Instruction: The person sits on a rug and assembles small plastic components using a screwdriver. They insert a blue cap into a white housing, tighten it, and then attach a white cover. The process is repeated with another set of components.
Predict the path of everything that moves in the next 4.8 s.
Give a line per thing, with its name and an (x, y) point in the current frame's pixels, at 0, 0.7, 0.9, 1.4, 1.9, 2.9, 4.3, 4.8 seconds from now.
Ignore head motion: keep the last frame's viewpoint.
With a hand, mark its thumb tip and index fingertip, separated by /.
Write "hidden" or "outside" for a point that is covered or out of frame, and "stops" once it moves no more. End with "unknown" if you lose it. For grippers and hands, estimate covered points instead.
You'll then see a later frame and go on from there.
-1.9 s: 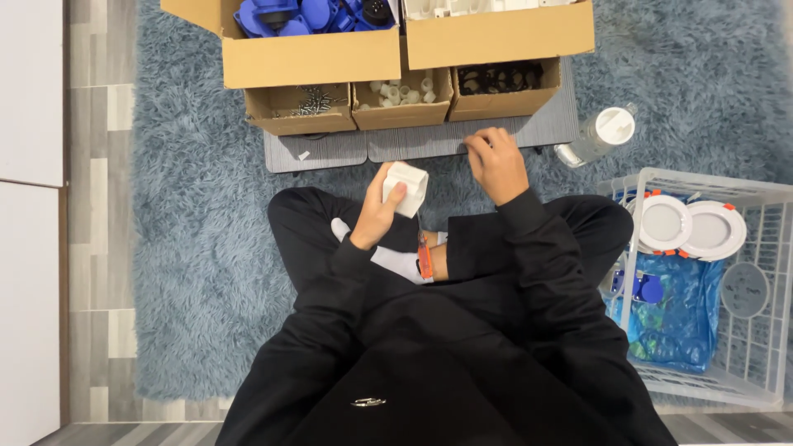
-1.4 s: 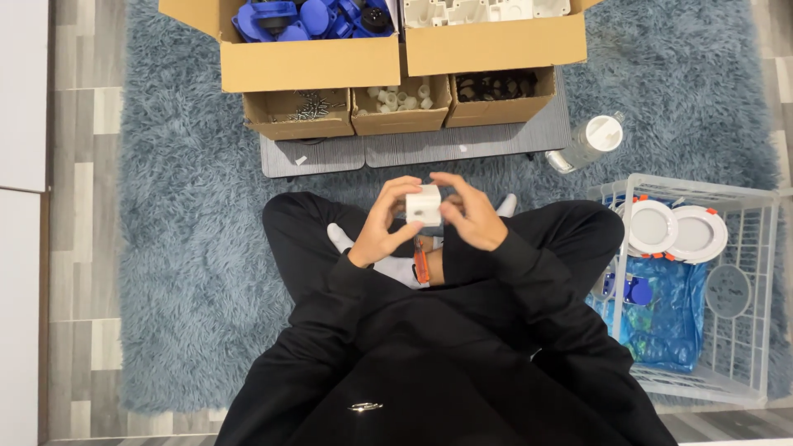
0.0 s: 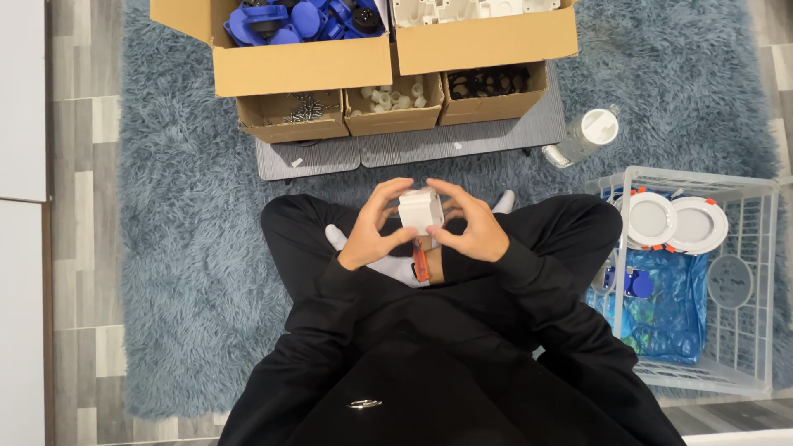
left hand: (418, 231)/(411, 183) (418, 231)/(412, 185) (409, 218)/(412, 192) (421, 232)/(413, 184) (417, 226)/(409, 183) (428, 243)/(413, 185) (420, 244)/(419, 221) (418, 246)/(416, 228)

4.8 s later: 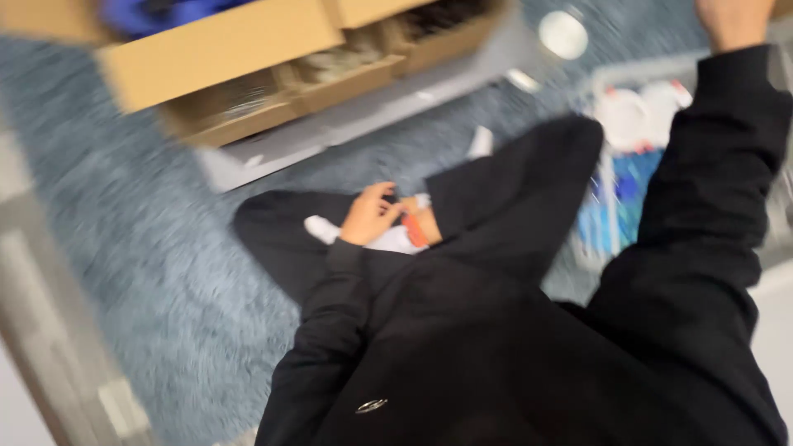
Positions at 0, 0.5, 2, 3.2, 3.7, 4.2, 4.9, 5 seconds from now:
white socket housing with blue cap: (622, 188) (622, 188) (393, 121) (386, 121) (388, 125) (385, 126) (375, 126) (374, 123)
left hand: (400, 206)/(392, 187) (399, 214)/(397, 193) (376, 124)/(379, 104) (379, 117)/(367, 107) (380, 120)/(387, 106) (377, 112)/(374, 102) (352, 58)/(352, 49) (368, 84)/(365, 72)

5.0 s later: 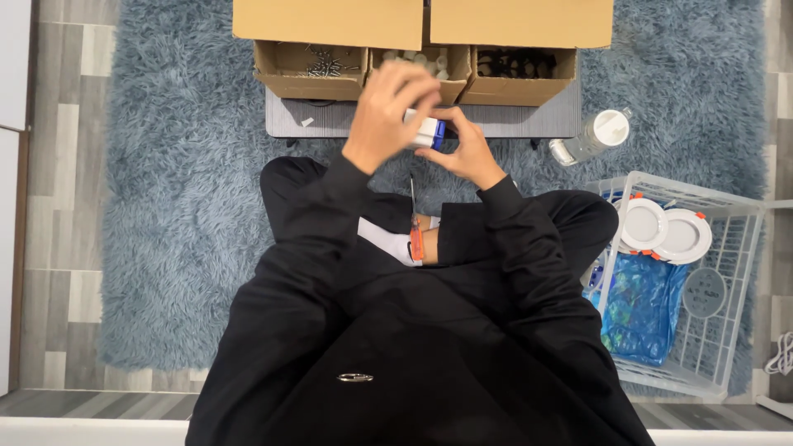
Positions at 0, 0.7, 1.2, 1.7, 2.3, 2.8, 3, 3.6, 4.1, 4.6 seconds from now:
orange-handled screwdriver: (415, 221) (413, 224) (441, 214) (477, 191) (516, 162) (516, 162) (515, 164) (517, 167) (515, 171) (510, 173)
left hand: (432, 98)/(434, 86) (439, 143)/(438, 115) (440, 144)/(437, 116) (437, 146)/(439, 116) (434, 148)/(438, 114) (435, 148)/(437, 114) (436, 149)/(438, 113) (441, 148)/(439, 118) (440, 147)/(441, 116) (434, 150)/(439, 116)
right hand: (422, 156)/(433, 117) (403, 249)/(406, 223) (447, 235)/(439, 218) (500, 195)/(501, 184) (562, 171)/(567, 162) (562, 167)/(567, 160) (560, 169)/(566, 162) (569, 171)/(567, 165) (569, 170)/(557, 169) (547, 180)/(545, 173)

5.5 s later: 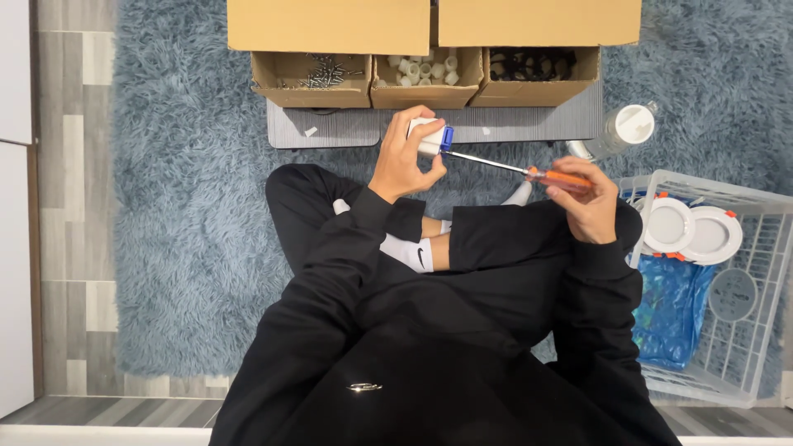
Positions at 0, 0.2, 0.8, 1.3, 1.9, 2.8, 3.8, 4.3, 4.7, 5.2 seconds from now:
left hand: (438, 155)/(445, 120) (439, 155)/(444, 120) (440, 154)/(444, 120) (441, 154)/(445, 121) (440, 153)/(445, 120) (443, 153)/(444, 121) (440, 151)/(444, 119) (445, 148)/(445, 118) (453, 142)/(462, 129) (363, 75)/(358, 78)
right hand: (545, 189)/(559, 166) (574, 163)/(549, 164) (567, 169)/(553, 162) (565, 170)/(550, 160) (569, 166)/(552, 159) (557, 176)/(559, 157) (554, 178)/(561, 159) (560, 174)/(554, 167) (568, 177)/(559, 169) (574, 177)/(566, 166)

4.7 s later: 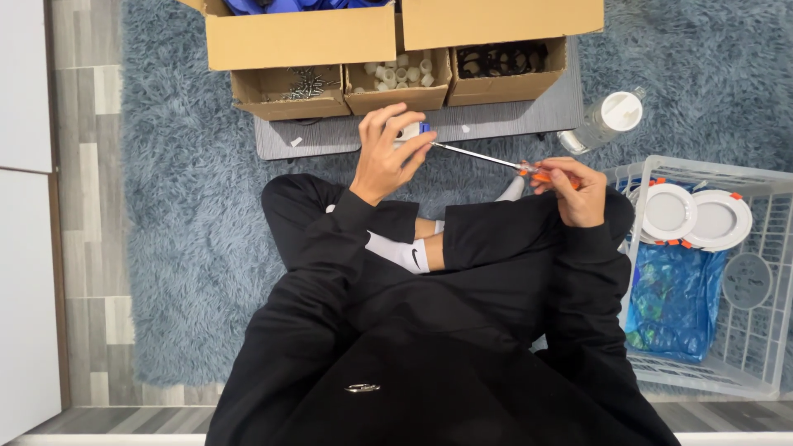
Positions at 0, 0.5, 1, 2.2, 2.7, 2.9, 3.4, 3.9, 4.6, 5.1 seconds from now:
left hand: (430, 143)/(437, 130) (334, 86)/(328, 89) (420, 150)/(414, 114) (413, 154)/(423, 136) (414, 152)/(424, 135) (415, 153)/(423, 137) (432, 162)/(424, 135) (424, 150)/(425, 137) stops
right hand: (554, 170)/(545, 162) (560, 169)/(551, 159) (565, 167)/(559, 151) (561, 158)/(554, 154) (563, 155)/(555, 152) (563, 154)/(555, 151) (551, 154)/(546, 152) (551, 147)/(535, 150) (538, 156)/(538, 146) (528, 162)/(528, 159)

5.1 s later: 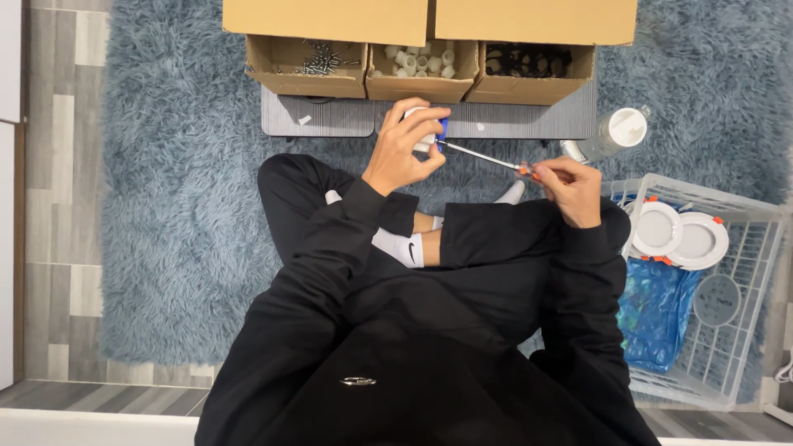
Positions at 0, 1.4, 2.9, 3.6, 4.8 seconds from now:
orange-handled screwdriver: (514, 167) (514, 171) (522, 165) (521, 162) (535, 154)
left hand: (435, 144)/(442, 133) (438, 144)/(441, 135) (443, 138)/(447, 128) (342, 55)/(333, 60) (443, 144)/(451, 116)
right hand: (537, 167)/(537, 165) (543, 168)/(538, 166) (552, 179)/(558, 175) (548, 187)/(558, 172) (597, 159)/(589, 154)

